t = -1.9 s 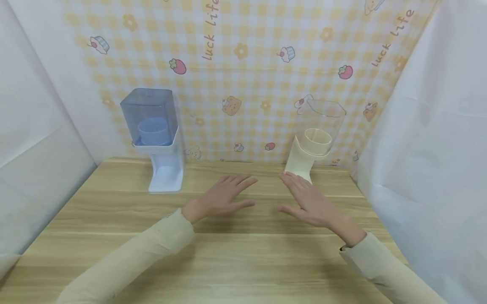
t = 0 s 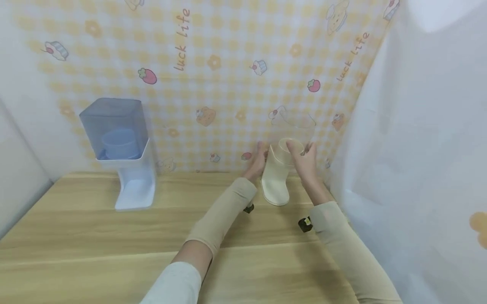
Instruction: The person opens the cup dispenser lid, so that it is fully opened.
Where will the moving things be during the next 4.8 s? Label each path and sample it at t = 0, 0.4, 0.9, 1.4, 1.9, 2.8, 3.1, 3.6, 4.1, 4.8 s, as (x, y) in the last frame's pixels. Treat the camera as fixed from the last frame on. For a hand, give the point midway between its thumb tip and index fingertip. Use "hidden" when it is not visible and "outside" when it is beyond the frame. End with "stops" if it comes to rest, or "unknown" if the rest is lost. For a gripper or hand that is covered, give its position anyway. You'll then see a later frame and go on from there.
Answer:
cream cup dispenser stand: (281, 170) (279, 170) (278, 171) (277, 175) (274, 181) (264, 193) (260, 194) (256, 196) (247, 197) (248, 197)
clear plastic dispenser lid: (293, 136) (292, 134) (292, 136) (292, 139) (291, 144) (278, 153) (273, 154) (267, 156) (255, 156) (256, 157)
left hand: (267, 148) (270, 147) (268, 153) (265, 160) (263, 165) (249, 180) (241, 185) (235, 191) (226, 194) (231, 181)
right hand: (298, 141) (292, 141) (291, 143) (291, 146) (290, 151) (279, 161) (275, 164) (266, 165) (256, 166) (267, 152)

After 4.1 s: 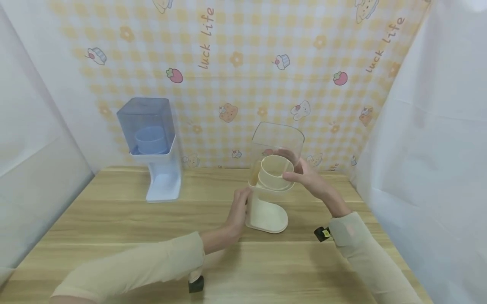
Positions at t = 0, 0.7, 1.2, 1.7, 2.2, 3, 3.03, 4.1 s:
cream cup dispenser stand: (269, 193) (270, 192) (268, 191) (258, 195) stops
clear plastic dispenser lid: (277, 152) (278, 152) (278, 151) (267, 156) stops
left hand: (248, 190) (252, 176) (260, 178) (251, 183) stops
right hand: (278, 162) (289, 148) (284, 146) (270, 151) stops

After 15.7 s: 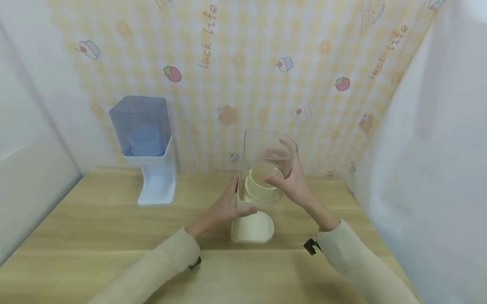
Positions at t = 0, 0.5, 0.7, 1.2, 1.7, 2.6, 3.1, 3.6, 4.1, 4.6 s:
clear plastic dispenser lid: (269, 161) (269, 157) (265, 157) (267, 156) (266, 158) (268, 158) (271, 158) (270, 156) (292, 144) (335, 136)
right hand: (271, 158) (271, 152) (268, 152) (270, 151) (269, 152) (271, 152) (274, 151) (274, 149) (296, 134) (344, 124)

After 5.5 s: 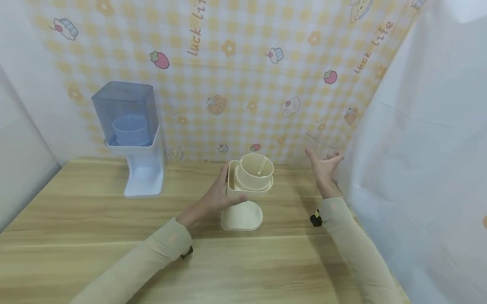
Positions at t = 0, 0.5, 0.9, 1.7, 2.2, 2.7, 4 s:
clear plastic dispenser lid: (320, 153) (315, 163) (313, 167) (313, 170) stops
left hand: (239, 179) (239, 180) (239, 179) (238, 179) (239, 179) (237, 179) (230, 199)
right hand: (323, 148) (320, 156) (316, 158) (318, 166) (318, 168) (333, 169) (263, 140)

